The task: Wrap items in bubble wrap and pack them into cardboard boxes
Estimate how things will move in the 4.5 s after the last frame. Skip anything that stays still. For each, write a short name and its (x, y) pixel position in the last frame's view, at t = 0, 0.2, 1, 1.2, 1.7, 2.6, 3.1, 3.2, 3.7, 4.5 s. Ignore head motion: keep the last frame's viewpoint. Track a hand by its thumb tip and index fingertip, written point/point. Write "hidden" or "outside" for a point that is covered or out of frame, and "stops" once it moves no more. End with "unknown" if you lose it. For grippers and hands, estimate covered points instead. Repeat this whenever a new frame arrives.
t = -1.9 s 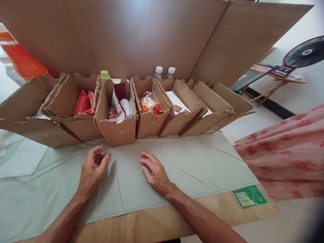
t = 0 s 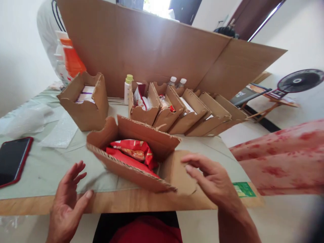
cardboard box with red snack bags: (137, 157) (145, 159) (157, 133) stops
small bubble wrap sheet: (61, 132) (61, 132) (61, 132) (61, 132) (69, 144) (137, 182) (135, 181) (133, 181) (133, 184) (139, 199)
left hand: (91, 186)/(76, 165) (110, 184)/(97, 164) (127, 182)/(131, 164) (93, 175)/(103, 164) (79, 161)/(83, 161) (129, 198)/(127, 185) (129, 209)/(133, 194) (125, 201)/(130, 190) (126, 199)/(131, 188) (128, 202)/(127, 180)
right hand: (186, 166)/(180, 161) (195, 190)/(192, 158) (169, 165)/(167, 160) (167, 165)/(166, 162) (172, 165)/(170, 163) (156, 194)/(155, 184) (144, 196)/(138, 194) (145, 191)/(140, 187) (143, 192)/(138, 187) (148, 191)/(145, 196)

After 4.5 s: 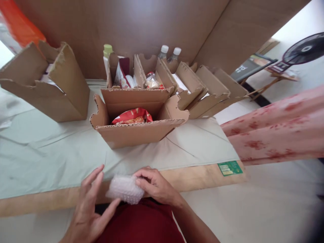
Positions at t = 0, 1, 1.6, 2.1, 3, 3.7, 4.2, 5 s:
cardboard box with red snack bags: (137, 120) (137, 120) (137, 120) (137, 120) (150, 98) (87, 140) (107, 137) (92, 118)
small bubble wrap sheet: (126, 188) (128, 185) (122, 167) (117, 150) stops
left hand: (113, 193)/(106, 174) (127, 186)/(128, 188) (125, 176)/(128, 164) unknown
right hand: (133, 181)/(130, 185) (145, 188)/(134, 187) (162, 114)/(159, 117) (205, 107)/(201, 103) (182, 136)/(185, 135) (139, 173)/(133, 163) (136, 158)/(137, 159) (123, 146)/(120, 143)

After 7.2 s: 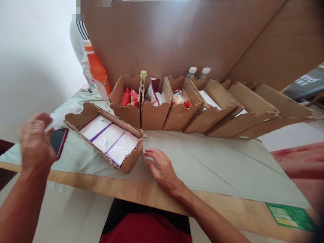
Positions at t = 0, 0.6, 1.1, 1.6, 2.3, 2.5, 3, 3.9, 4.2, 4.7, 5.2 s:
cardboard box with tissue packs: (107, 137) (161, 128) (154, 127) stops
long bubble wrap sheet: (63, 115) (63, 115) (69, 112) (95, 135) (149, 184) (146, 188) (150, 174) (152, 173) (150, 172) (168, 174) (155, 173)
left hand: (46, 122)/(61, 115) (130, 141)/(127, 128) (70, 112)/(63, 112) unknown
right hand: (148, 159)/(141, 154) (169, 145)/(174, 141) (173, 154)/(174, 151) (171, 166)/(170, 158) (175, 176)/(176, 164) (165, 176)/(169, 166) (190, 175)/(190, 169) (193, 194)/(188, 179) (188, 183)/(179, 182) (205, 176)/(198, 178) (192, 165)/(189, 160)

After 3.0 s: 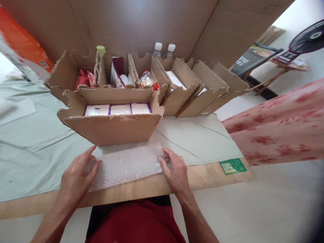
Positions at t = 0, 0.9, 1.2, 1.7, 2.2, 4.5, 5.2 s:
long bubble wrap sheet: (127, 166) (129, 164) (127, 167) (142, 167) (131, 166) (119, 105) (118, 108)
left hand: (95, 160)/(92, 147) (111, 183)/(113, 163) (110, 184)/(112, 171) (119, 173)/(120, 157) (101, 161)/(98, 150) unknown
right hand: (163, 157)/(163, 151) (168, 173)/(163, 161) (162, 165)/(155, 166) (174, 157)/(169, 160) (165, 147)/(162, 143) (150, 102)/(150, 103) (153, 103)/(152, 112)

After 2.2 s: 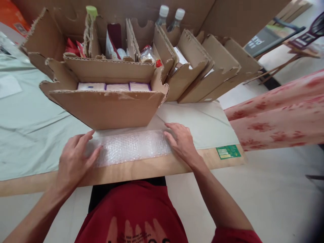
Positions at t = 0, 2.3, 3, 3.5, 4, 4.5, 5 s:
cardboard box with tissue packs: (109, 95) (109, 95) (109, 95) (112, 95) (112, 132) (110, 135) outside
long bubble wrap sheet: (131, 147) (116, 78) (115, 80) (115, 125) stops
right hand: (166, 131)/(163, 127) (152, 78)/(153, 79) (157, 79)/(154, 89) (148, 108)/(151, 92) (174, 142)/(175, 112) (164, 147)/(162, 123) (40, 99)/(40, 75)

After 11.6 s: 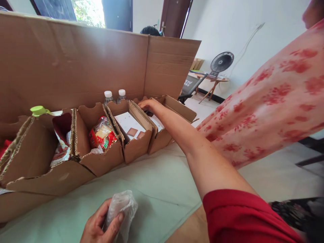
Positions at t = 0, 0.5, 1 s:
right hand: (133, 115)/(134, 112) (141, 108)/(141, 108) (138, 98)/(141, 97)

